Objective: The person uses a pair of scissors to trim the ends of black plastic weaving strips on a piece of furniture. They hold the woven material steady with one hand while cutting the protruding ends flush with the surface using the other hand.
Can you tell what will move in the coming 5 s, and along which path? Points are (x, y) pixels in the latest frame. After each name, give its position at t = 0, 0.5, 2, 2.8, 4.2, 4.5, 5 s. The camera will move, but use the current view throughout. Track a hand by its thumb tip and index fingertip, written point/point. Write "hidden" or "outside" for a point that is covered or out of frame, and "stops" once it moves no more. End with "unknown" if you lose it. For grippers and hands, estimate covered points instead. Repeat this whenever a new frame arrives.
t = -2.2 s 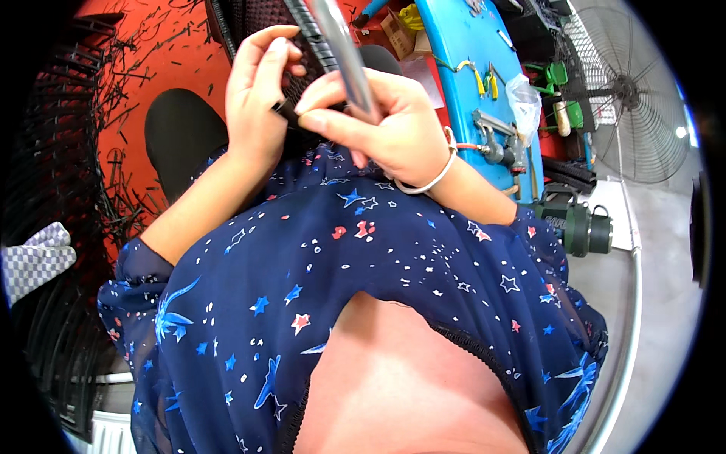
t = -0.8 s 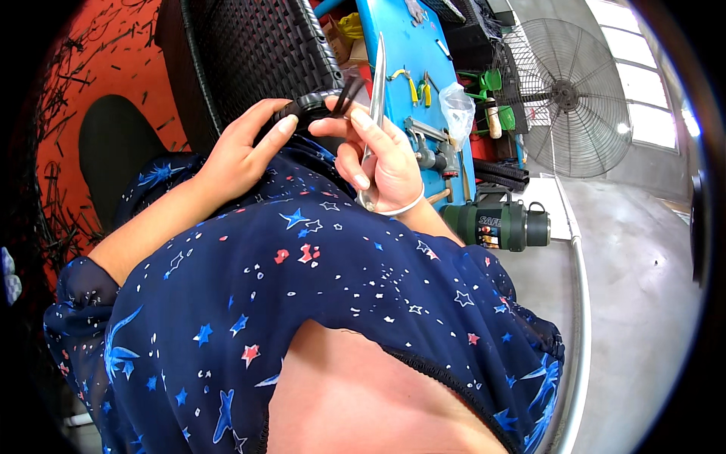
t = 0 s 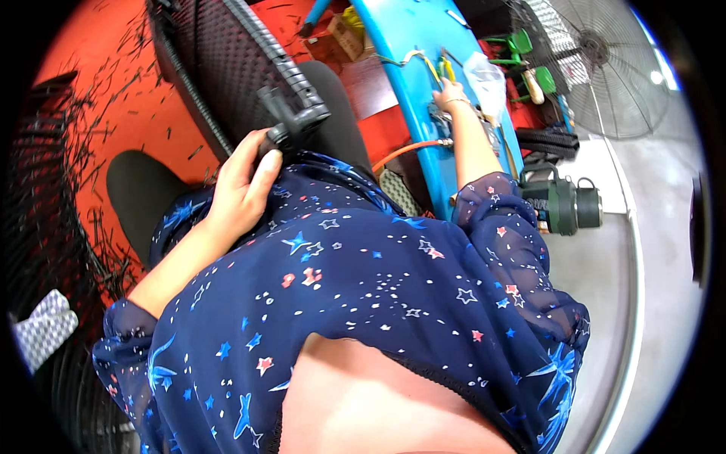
black woven wicker furniture piece: (233, 70) (221, 100) (244, 96) (239, 84) (240, 90) (248, 106) (246, 111)
left hand: (276, 157)/(279, 138) (287, 163)/(281, 124) (294, 169)/(287, 127) (291, 168)/(283, 125) stops
right hand: (432, 86)/(439, 73) (294, 135)/(297, 80) (332, 146)/(329, 137) (329, 147)/(328, 139) (318, 146)/(321, 123) (325, 147)/(331, 122) (338, 148)/(362, 91)

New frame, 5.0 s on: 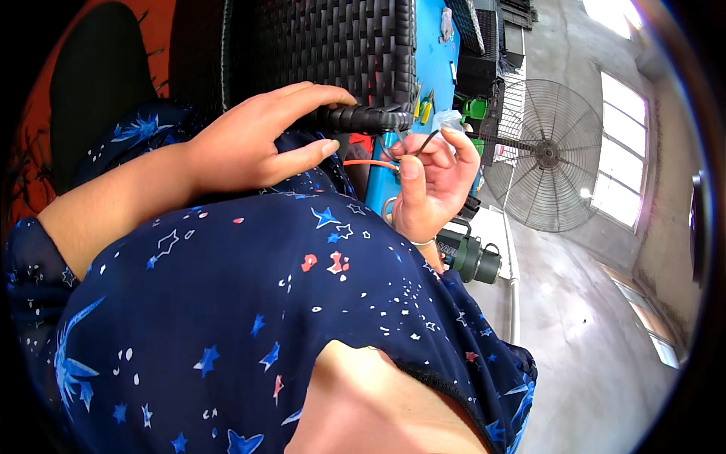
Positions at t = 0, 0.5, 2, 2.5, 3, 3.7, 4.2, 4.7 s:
black woven wicker furniture piece: (318, 57) (323, 59) (345, 28) (337, 17) (344, 8) (349, 5) outside (341, 14)
right hand: (395, 158)/(443, 128) (397, 169)/(372, 155) (381, 140)/(354, 152) (378, 140)/(357, 157) (385, 134)/(365, 154) (391, 137)/(368, 152) (383, 130)/(358, 145) (384, 138)/(364, 154)

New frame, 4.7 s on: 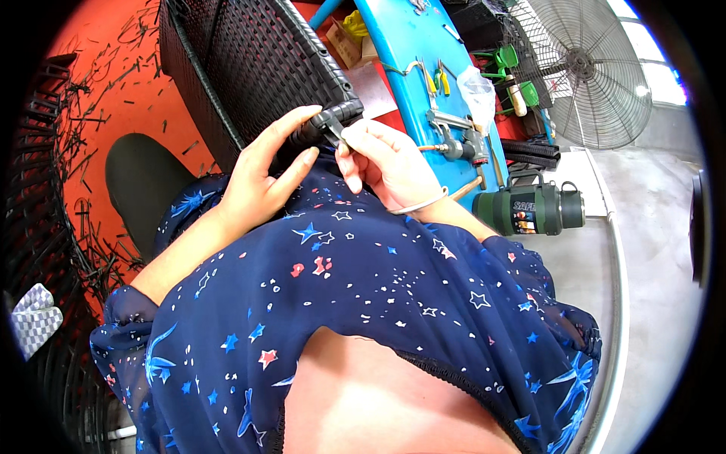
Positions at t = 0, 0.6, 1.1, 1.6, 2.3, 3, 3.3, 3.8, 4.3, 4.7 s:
black woven wicker furniture piece: (259, 68) (257, 55) (256, 55) (255, 65) (256, 63) (284, 103) (294, 105) (323, 146) (325, 156) (312, 142)
left hand: (310, 157)/(312, 113) (306, 155)/(308, 113) (304, 158)/(308, 111) (304, 158)/(307, 115) (322, 91)/(284, 130) (343, 125)/(301, 178) (348, 143)/(305, 199) (356, 185)/(315, 237) (340, 201)/(295, 252) (347, 174)/(304, 224)
right hand: (347, 131)/(340, 152) (336, 131)/(330, 154) (331, 128)/(325, 151) (353, 128)/(335, 139) (326, 170)/(329, 99) (360, 196)/(359, 150) (378, 214)/(361, 162) (403, 252)/(377, 207) (393, 252)/(369, 221) (386, 233)/(365, 195)

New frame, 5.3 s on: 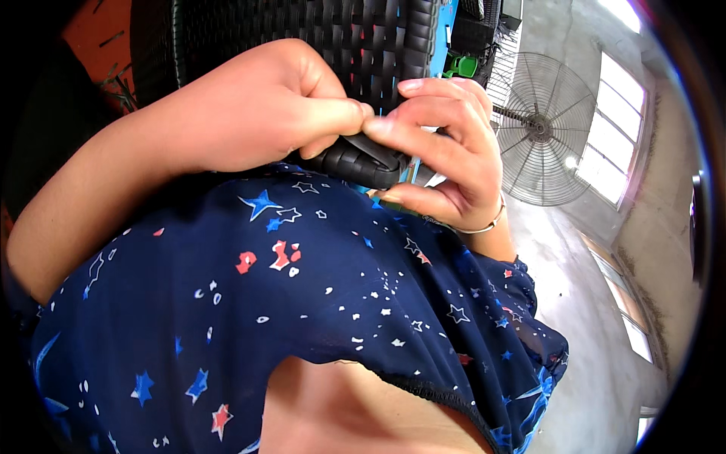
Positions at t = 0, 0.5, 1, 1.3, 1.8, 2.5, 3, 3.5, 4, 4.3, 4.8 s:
black woven wicker furniture piece: (312, 34) (325, 39) (318, 30) (320, 17) (327, 27) (335, 49) (333, 52) (331, 52) (333, 51) (358, 52) (317, 22)
left hand: (370, 117)/(289, 158) (373, 113)/(310, 150) (310, 124)/(343, 98) (322, 105)/(356, 70) (335, 118)/(363, 91) (342, 144)/(364, 121) (343, 148)/(362, 124) (340, 149)/(361, 123) (338, 153)/(363, 122) (345, 156)/(375, 123) (296, 133)/(332, 96)
right hand: (377, 198)/(369, 138) (382, 185)/(375, 143) (388, 143)/(383, 102) (404, 123)/(393, 83) (400, 104)/(397, 84) (441, 129)/(419, 116) (438, 135)/(418, 126) (426, 143)/(409, 132) (426, 175)/(413, 128) (433, 174)/(418, 138) (384, 139)/(382, 109)

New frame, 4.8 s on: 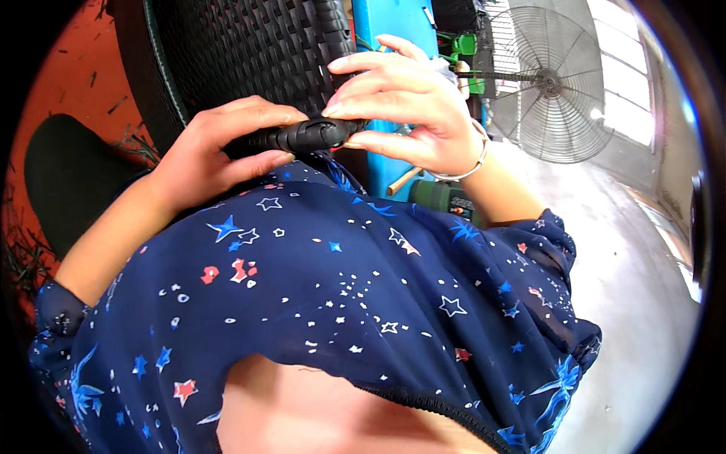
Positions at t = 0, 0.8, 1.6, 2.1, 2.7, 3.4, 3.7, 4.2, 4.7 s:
black woven wicker furniture piece: (255, 62) (165, 24) outside outside outside outside outside outside outside
left hand: (277, 162)/(297, 120) (188, 154)/(183, 94) (145, 132)/(117, 89) (142, 113)/(99, 82) (130, 128)/(88, 97) (104, 123)/(92, 68) (106, 122)/(115, 56) (122, 124)/(129, 60) (142, 131)/(151, 58)
right hand: (352, 146)/(337, 119) (220, 138)/(205, 95) (182, 110)/(165, 75) (162, 102)/(147, 70) (152, 120)/(139, 72) (175, 94)/(161, 53) (204, 83)/(181, 42) (192, 79)/(172, 43) (183, 83)/(183, 46)

